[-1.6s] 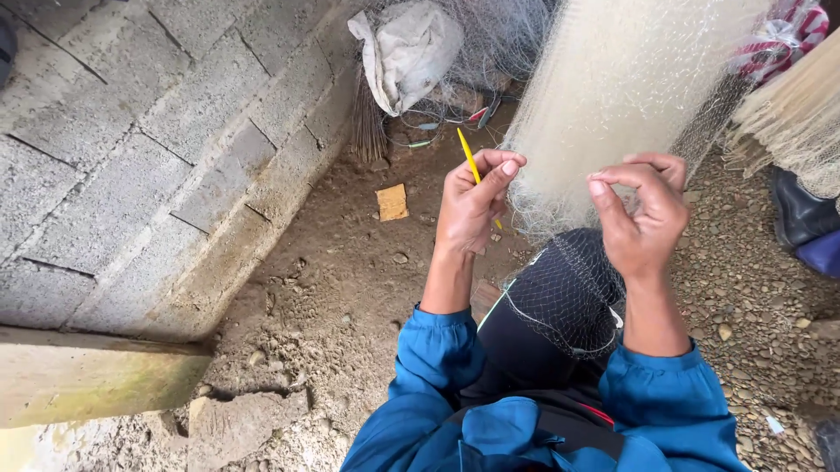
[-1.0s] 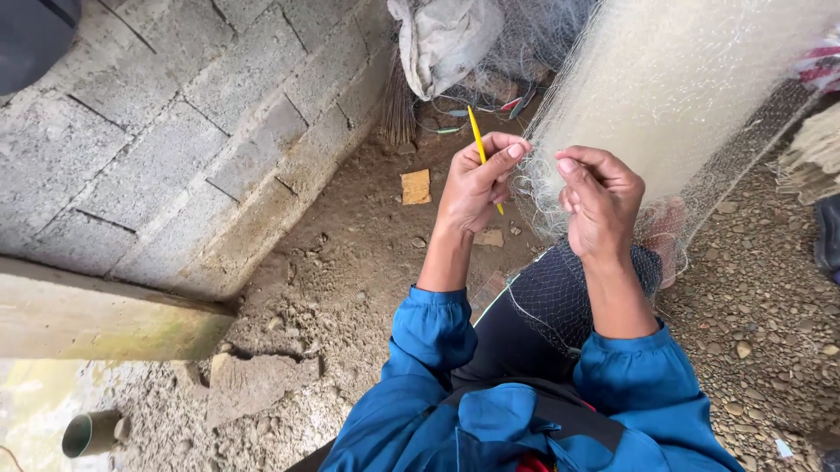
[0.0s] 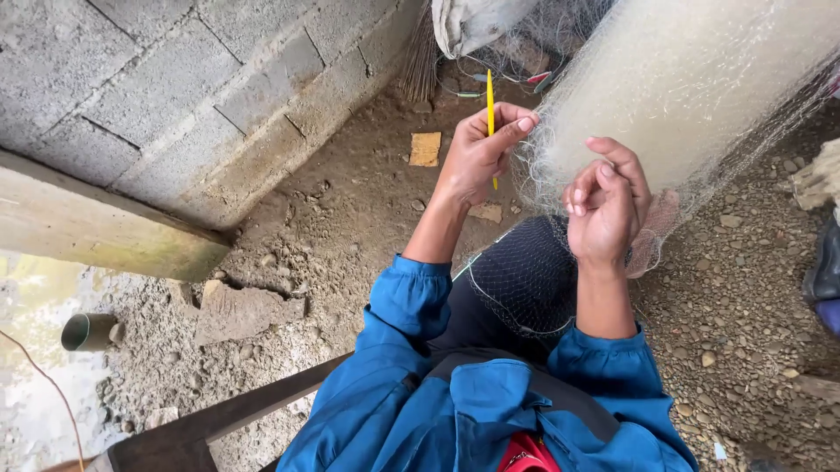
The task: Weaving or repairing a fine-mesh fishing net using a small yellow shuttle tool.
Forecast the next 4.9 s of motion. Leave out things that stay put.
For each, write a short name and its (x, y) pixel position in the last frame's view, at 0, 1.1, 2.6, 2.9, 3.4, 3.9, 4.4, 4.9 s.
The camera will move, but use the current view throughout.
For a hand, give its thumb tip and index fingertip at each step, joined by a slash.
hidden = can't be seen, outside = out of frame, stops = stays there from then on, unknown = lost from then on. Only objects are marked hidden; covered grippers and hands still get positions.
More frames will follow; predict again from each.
yellow netting shuttle: (491, 128) (464, 128) (662, 403) (661, 417) (663, 422) (469, 365) (420, 221) (372, 199)
white fine-mesh fishing net: (676, 98) (646, 107) (660, 126) (675, 145) (681, 152) (680, 125) (673, 135) (666, 136)
left hand: (531, 120)/(532, 118) (503, 122)/(508, 117) (674, 402)/(702, 416) (672, 412)/(703, 428) (672, 418)/(704, 432) (469, 373)/(490, 366) (415, 229)/(432, 215) (371, 198)/(389, 186)
right hand: (600, 168)/(594, 141) (567, 169)/(573, 146) (595, 187)/(599, 180) (604, 203)/(614, 189) (609, 207)/(623, 199) outside/(778, 56) outside outside

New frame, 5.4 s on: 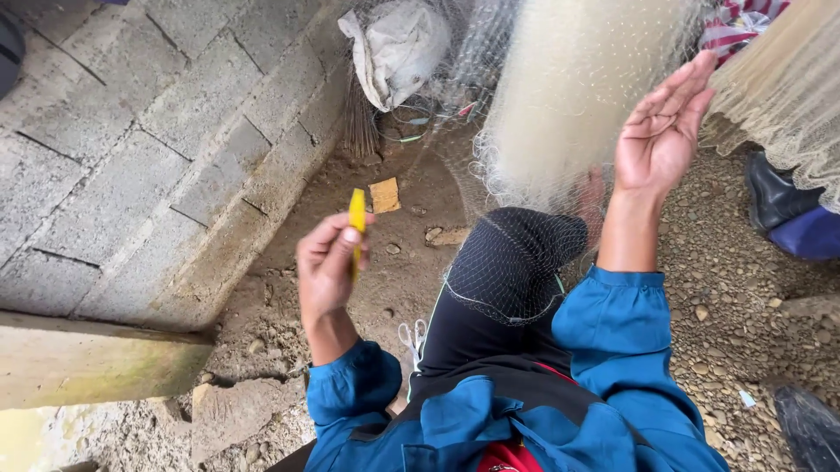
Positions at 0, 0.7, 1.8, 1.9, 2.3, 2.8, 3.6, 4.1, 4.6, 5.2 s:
yellow netting shuttle: (356, 229) (653, 377) (708, 376) (690, 371) (490, 115) (457, 100) (490, 157) (525, 341) (523, 352) (532, 305)
white fine-mesh fishing net: (577, 105) (567, 106) (568, 114) (571, 114) (596, 110) (583, 108) (576, 105) (559, 113) stops
left hand: (355, 232)/(369, 221) (637, 376)/(660, 363) (690, 355)/(732, 370) (695, 359)/(735, 383) (522, 120)/(513, 133) (480, 115)/(472, 123) (521, 169)/(513, 168) (542, 353)/(540, 351) (544, 371)/(537, 363) (528, 309)/(547, 301)
right hand: (718, 95)/(717, 58) (582, 187)/(596, 143) (547, 192)/(553, 180) (556, 189)/(554, 178) (540, 170)/(539, 177) (523, 165)/(505, 165) (533, 166)/(504, 162) (528, 179)/(510, 179) (517, 181)/(512, 182) (534, 183)/(537, 163)

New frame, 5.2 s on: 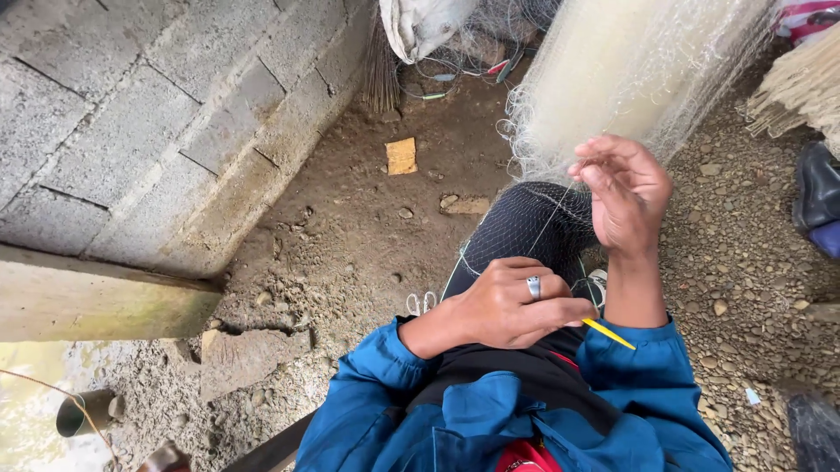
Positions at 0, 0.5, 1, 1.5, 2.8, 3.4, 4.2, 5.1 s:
yellow netting shuttle: (577, 316) (589, 309) (702, 364) (733, 364) (757, 379) (765, 380) (749, 390) (382, 205)
white fine-mesh fishing net: (630, 85) (626, 85) (625, 88) (627, 92) (631, 83) (632, 66) (640, 68) (610, 58)
left hand: (573, 322)/(594, 312) (587, 314)/(610, 304) (692, 336)/(733, 359) (731, 347)/(775, 370) (745, 357)/(805, 391) (766, 363)/(814, 392) (741, 380)/(797, 399) (373, 203)/(400, 178)
right hand: (586, 169)/(593, 146) (656, 161)/(652, 157) (675, 170)/(679, 166) (695, 181)/(692, 181) (688, 167)/(694, 160) (685, 165)/(715, 164) (609, 177)/(619, 169) (583, 133)/(576, 131)

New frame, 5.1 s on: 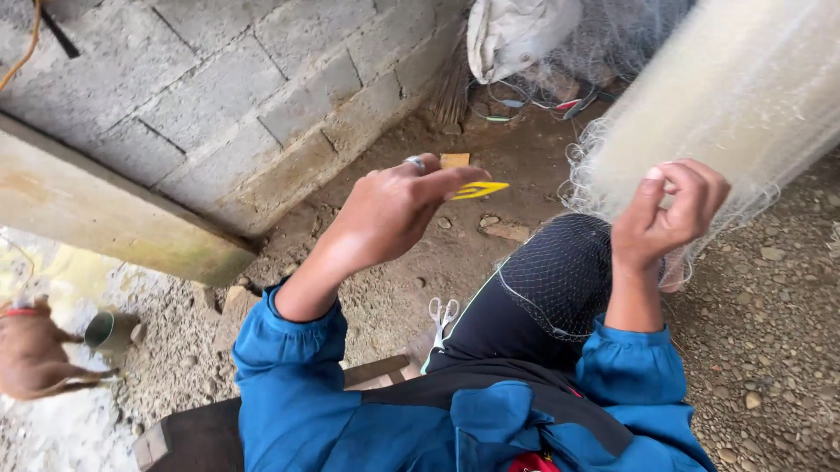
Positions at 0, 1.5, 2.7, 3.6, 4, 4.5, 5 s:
yellow netting shuttle: (457, 193) (661, 52) hidden (587, 368) (600, 378) (598, 380) (662, 182)
white fine-mesh fishing net: (709, 105) (812, 111) (744, 105) (728, 113) (701, 113) (697, 107) (720, 99)
left hand: (450, 189)/(479, 172) (680, 115)/(662, 125) outside (586, 339)/(607, 333) (611, 354)/(628, 346) (616, 359)/(630, 353) (626, 180)/(653, 176)
right hand: (664, 171)/(656, 168) (632, 176)/(632, 169) (660, 186)/(663, 184) (679, 185)/(683, 182) (689, 194)/(681, 190) (687, 194)/(688, 189) (725, 207)/(728, 203)

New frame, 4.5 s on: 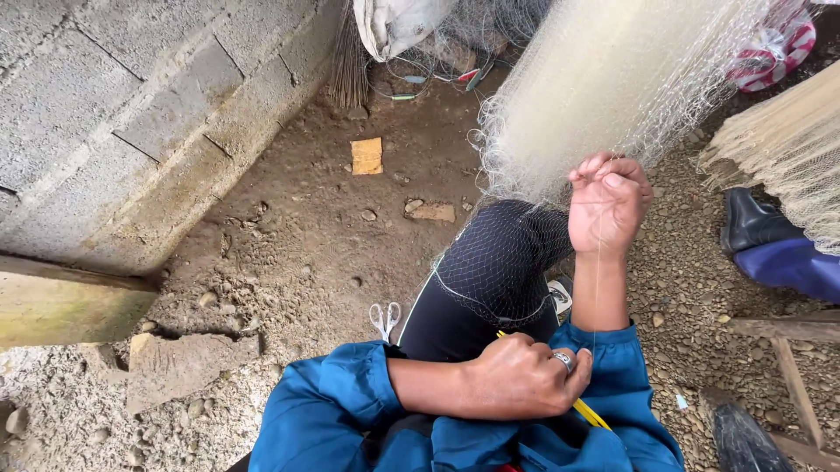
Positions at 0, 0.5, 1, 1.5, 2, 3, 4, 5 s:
yellow netting shuttle: (558, 385) (593, 187) (667, 193) (798, 146) (566, 186) (578, 303) (558, 344) (627, 415)
white fine-mesh fishing net: (604, 92) (625, 85) (655, 74) (680, 54) (654, 78) (620, 106) (622, 116) (627, 109)
left hand: (570, 360)/(582, 352) (557, 188)/(583, 182) (630, 200)/(679, 188) (723, 187)/(781, 178) (601, 191)/(578, 198) (555, 310)/(589, 294) (536, 342)/(581, 323) (603, 395)/(654, 404)
right hand: (606, 181)/(606, 176) (643, 193)/(646, 188) (630, 200)/(627, 199) (640, 186)/(657, 160) (647, 209)/(642, 202) (654, 196)/(663, 190) (655, 200)/(664, 193) (675, 210)/(675, 210)

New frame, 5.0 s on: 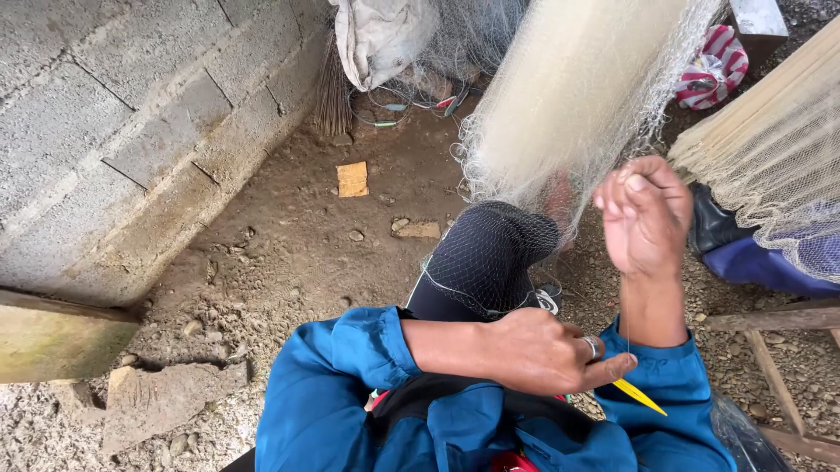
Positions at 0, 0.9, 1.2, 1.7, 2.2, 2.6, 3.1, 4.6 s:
yellow netting shuttle: (606, 375) (610, 386) (644, 392) (638, 107) (590, 114) (598, 125) (715, 215) (504, 305)
white fine-mesh fishing net: (577, 98) (585, 106) (586, 102) (601, 93) (622, 86) (620, 83) (611, 77) (572, 109)
left hand: (584, 360)/(629, 360) (609, 375)/(615, 368) (636, 379)/(660, 376) (651, 95)/(659, 88) (615, 109)/(608, 123) (616, 120)/(640, 130) (682, 208)/(722, 198) (499, 306)/(520, 290)
right hand: (625, 180)/(625, 180) (634, 193)/(631, 198) (636, 211)/(639, 186) (639, 185)/(630, 182) (636, 187)/(626, 188) (630, 190)/(631, 186) (645, 199)/(620, 146) (613, 182)/(610, 177)

